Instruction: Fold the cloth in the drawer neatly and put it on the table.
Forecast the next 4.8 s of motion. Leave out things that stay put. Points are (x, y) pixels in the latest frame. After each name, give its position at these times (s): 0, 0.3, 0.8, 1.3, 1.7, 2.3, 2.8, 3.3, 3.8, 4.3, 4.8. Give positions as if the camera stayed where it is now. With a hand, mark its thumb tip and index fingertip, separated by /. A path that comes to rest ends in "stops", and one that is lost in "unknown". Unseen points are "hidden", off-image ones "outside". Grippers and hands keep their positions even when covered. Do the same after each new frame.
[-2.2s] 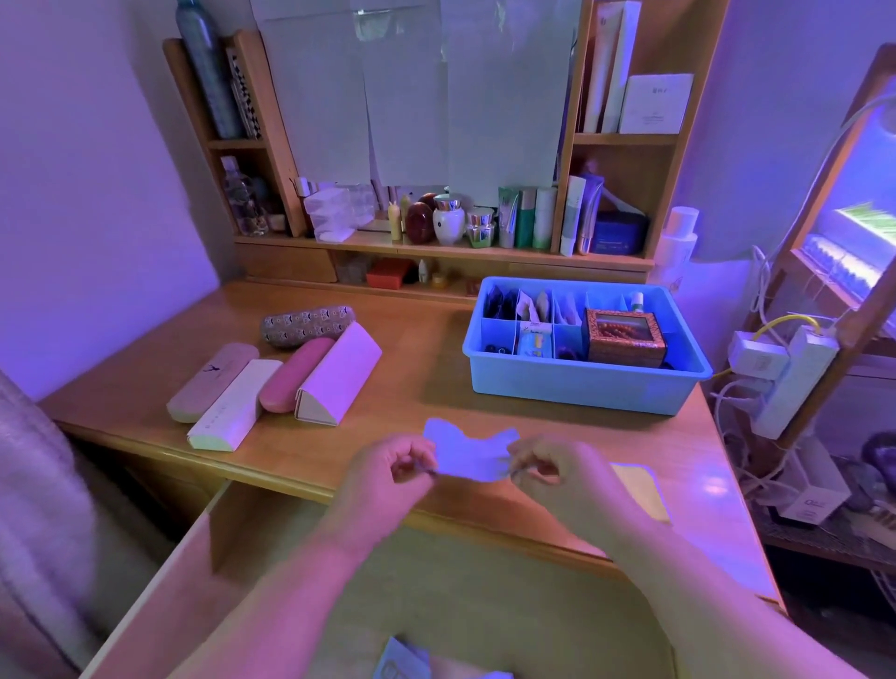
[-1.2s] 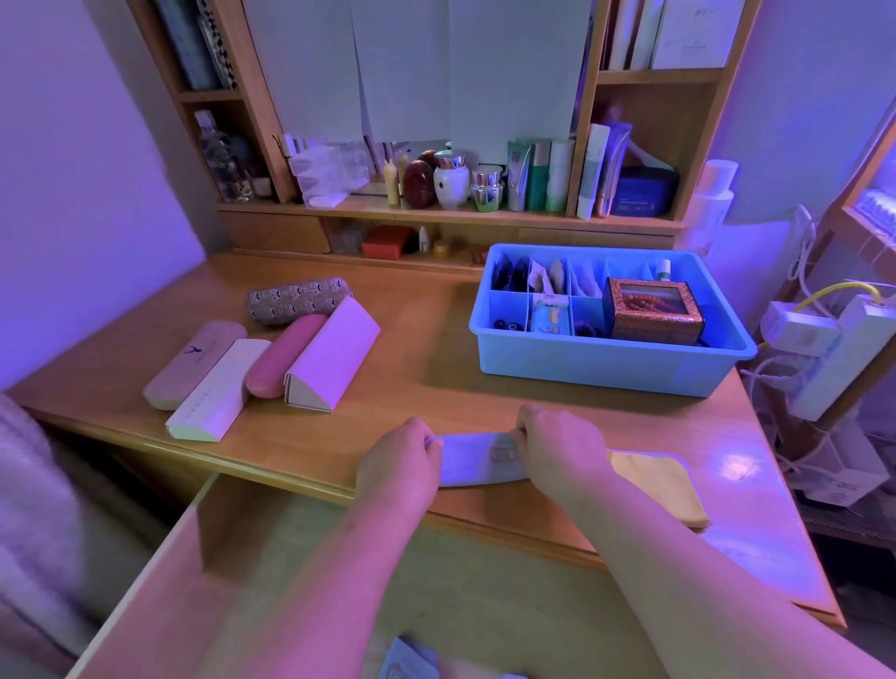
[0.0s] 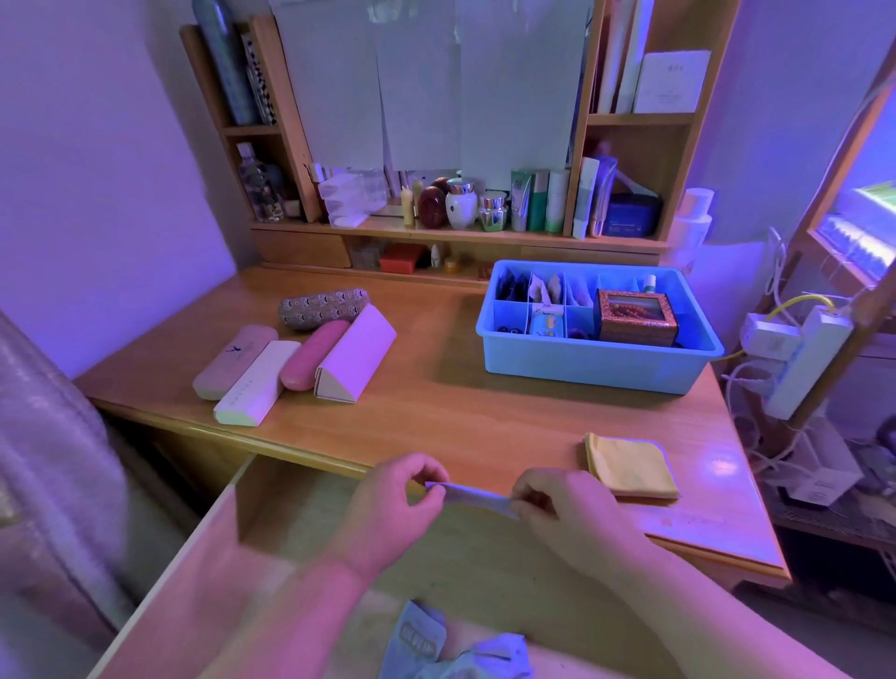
small blue cleaning cloth: (472, 497) (502, 551) (508, 558) (548, 584) (622, 453) (631, 462) stops
large blue cleaning cloth: (487, 659) (487, 659) (487, 659) (487, 659) (487, 659) (487, 659) (485, 661) (499, 655) (491, 609) (474, 609) (503, 405)
left hand: (442, 491)/(445, 490) (490, 533)/(485, 537) (529, 594)/(536, 590) (532, 544)/(542, 547) (606, 476)/(611, 470) (524, 490)/(549, 490) (469, 654)/(469, 649) (500, 623)/(503, 618) (521, 596)/(498, 594) (455, 531)/(453, 541) (439, 358)/(455, 353)
right hand: (517, 506)/(520, 515) (507, 529)/(518, 537) (491, 533)/(501, 555) (550, 557)/(555, 565) (655, 476)/(648, 470) (622, 523)/(615, 525) (500, 660)/(502, 656) (511, 612)/(511, 637) (489, 564)/(505, 587) (527, 604)/(540, 617) (556, 358)/(554, 370)

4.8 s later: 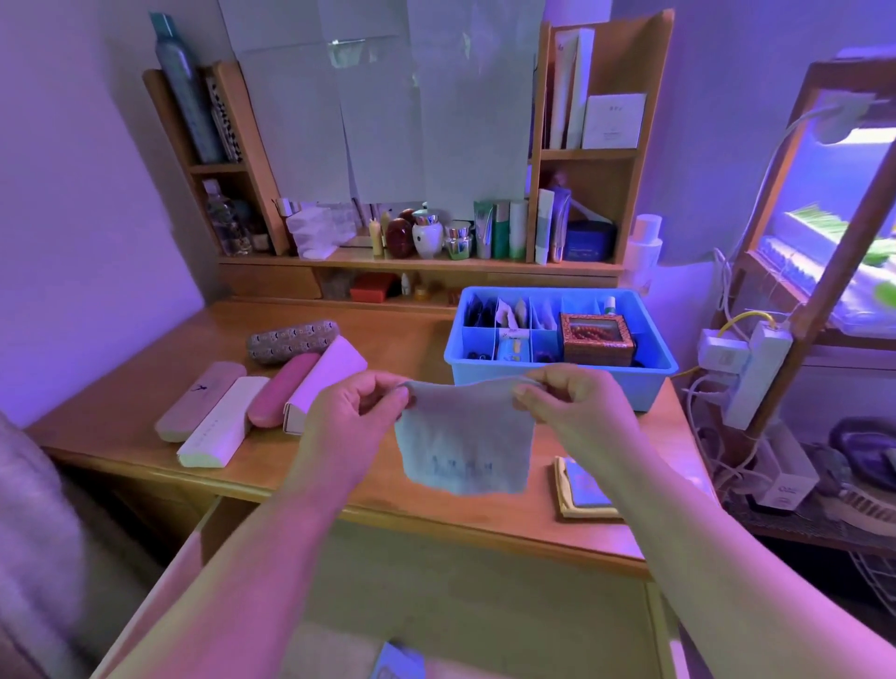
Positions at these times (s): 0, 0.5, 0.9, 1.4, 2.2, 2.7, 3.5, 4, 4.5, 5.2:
large blue cleaning cloth: (465, 437) (465, 485) (463, 476) (457, 472) (467, 578) (485, 582) (508, 642) (503, 643) (518, 649) (605, 494)
left hand: (403, 392)/(417, 387) (414, 512)/(425, 508) (420, 452)/(418, 463) (433, 454)/(431, 447) (407, 531)/(397, 544) (499, 592)/(506, 598) (490, 573)/(500, 587) (496, 589)/(501, 606) (491, 625)/(505, 591) (568, 492)/(590, 484)
right hand: (516, 386)/(514, 399) (511, 510)/(513, 522) (507, 443)/(506, 452) (484, 483)/(490, 471) (518, 533)/(537, 567) (486, 551)/(493, 604) (518, 611)/(519, 556) (520, 601)/(533, 606) (525, 610)/(537, 616) (629, 468)/(635, 451)

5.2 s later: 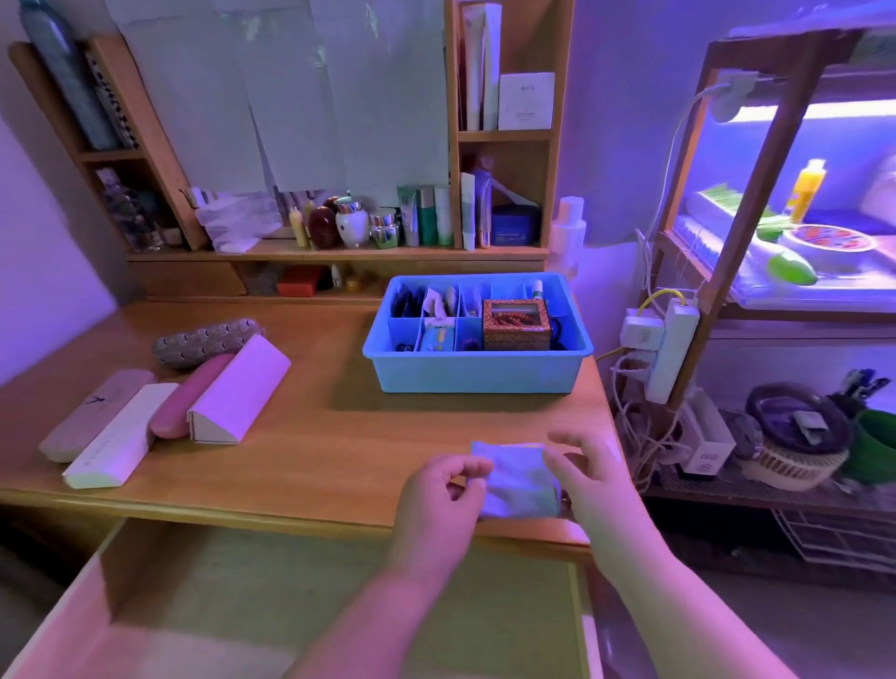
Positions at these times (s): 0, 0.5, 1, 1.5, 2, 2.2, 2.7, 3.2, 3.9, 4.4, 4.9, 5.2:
small blue-grey printed cleaning cloth: outside outside outside outside outside outside outside outside (329, 460) (346, 469) (348, 464) (344, 473)
left hand: (477, 482)/(495, 473) (467, 477)/(471, 456) outside outside (375, 676)/(366, 655) outside/(409, 674) (394, 677)/(382, 668) (309, 587)/(309, 597) (319, 484)/(325, 474) (336, 463)/(326, 475) (358, 475)/(353, 471) (349, 490)/(353, 494)
right hand: (537, 452)/(543, 435) (540, 464)/(551, 422) outside (413, 658)/(387, 666) (424, 630)/(413, 644) (415, 628)/(396, 660) (390, 613)/(367, 637) (417, 564)/(412, 592) (405, 485)/(398, 488) (415, 453)/(407, 452) (393, 499)/(390, 489) (405, 519)/(401, 507)

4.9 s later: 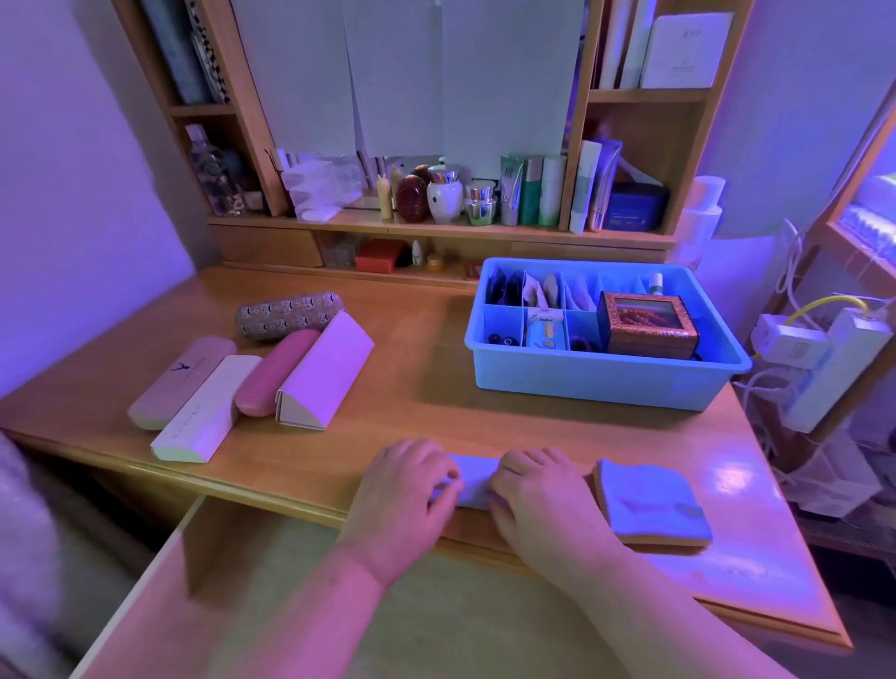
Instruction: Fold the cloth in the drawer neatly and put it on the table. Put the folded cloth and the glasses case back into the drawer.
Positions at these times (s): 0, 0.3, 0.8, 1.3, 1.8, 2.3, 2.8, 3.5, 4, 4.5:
small blue-grey printed cleaning cloth: (473, 480) (473, 489) (496, 592) (530, 635) (537, 617) (553, 654) (668, 532) (647, 504) (635, 489) (635, 489)
left hand: (463, 485)/(457, 479) (458, 504)/(462, 508) (475, 554)/(467, 566) (521, 656)/(548, 642) outside/(564, 656) (535, 603)/(538, 609) (637, 547)/(685, 548) (509, 519)/(532, 505) (266, 374)/(278, 353) (275, 323)/(275, 299)
right hand: (502, 518)/(499, 506) (520, 546)/(523, 534) (545, 575)/(544, 604) (538, 622)/(539, 647) (539, 602)/(535, 639) (569, 635)/(544, 628) (656, 508)/(673, 480) (580, 493)/(573, 486) (399, 453)/(387, 433) (398, 465)/(391, 446)

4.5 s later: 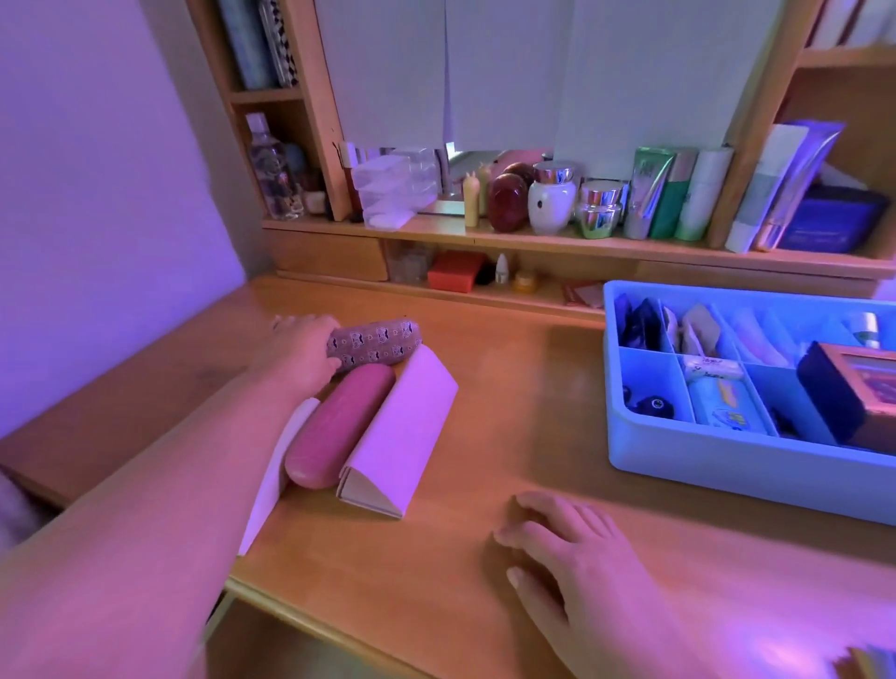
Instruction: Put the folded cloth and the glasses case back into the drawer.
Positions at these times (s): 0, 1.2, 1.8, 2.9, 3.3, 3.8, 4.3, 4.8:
folded yellow cloth: (864, 662) (864, 662) (864, 662) (771, 645) (845, 630) outside (785, 642) (718, 576)
dark patterned glasses case: (361, 346) outside outside outside outside outside outside outside
left hand: (335, 353)/(337, 322) outside (681, 660)/(705, 672) outside outside outside outside outside/(798, 647)
right hand: (511, 591)/(499, 557) outside outside outside outside outside outside (864, 646)/(830, 611)

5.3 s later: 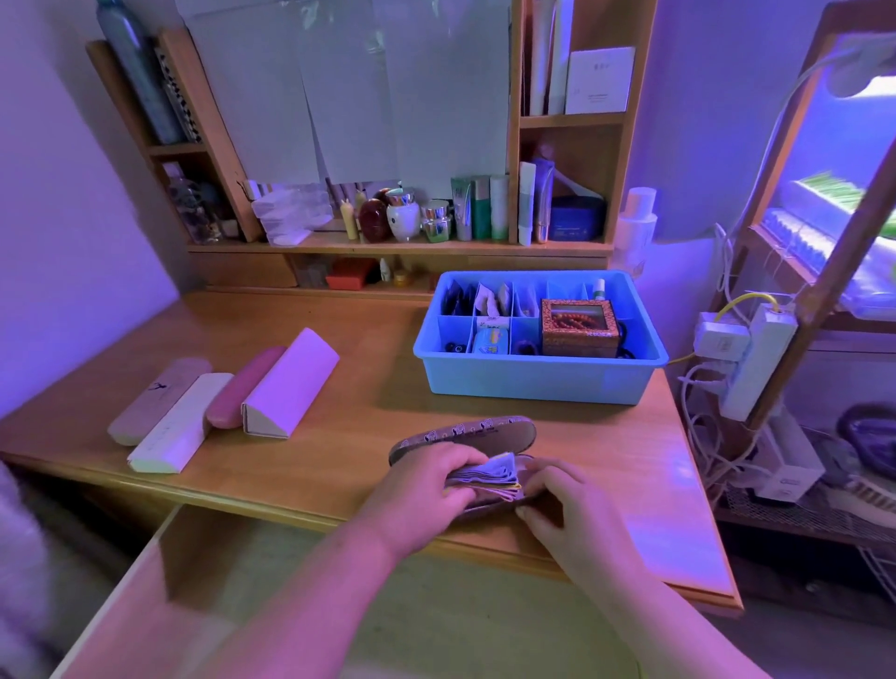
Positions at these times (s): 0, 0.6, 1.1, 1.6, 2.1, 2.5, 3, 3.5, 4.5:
folded yellow cloth: (500, 490) (492, 460) (478, 503) hidden hidden hidden hidden hidden hidden
dark patterned glasses case: (469, 451) (469, 454) (469, 467) (487, 476) (468, 492) (359, 503) outside outside outside
white glasses case: (181, 421) (181, 421) (181, 421) (181, 421) (181, 421) (181, 421) (181, 421) (181, 421) (188, 440)
left hand: (473, 491)/(493, 463) (483, 491)/(487, 472) (436, 453)/(431, 409) (467, 473)/(480, 438) (474, 532)/(462, 467) (391, 546)/(362, 484) outside outside/(52, 677) outside
right hand: (519, 517)/(524, 507) (518, 517)/(522, 508) (517, 518)/(527, 503) (508, 518)/(551, 420) (514, 511)/(521, 445) (376, 471)/(382, 466) outside/(265, 646) (166, 583)/(182, 558) (183, 484)/(190, 439)

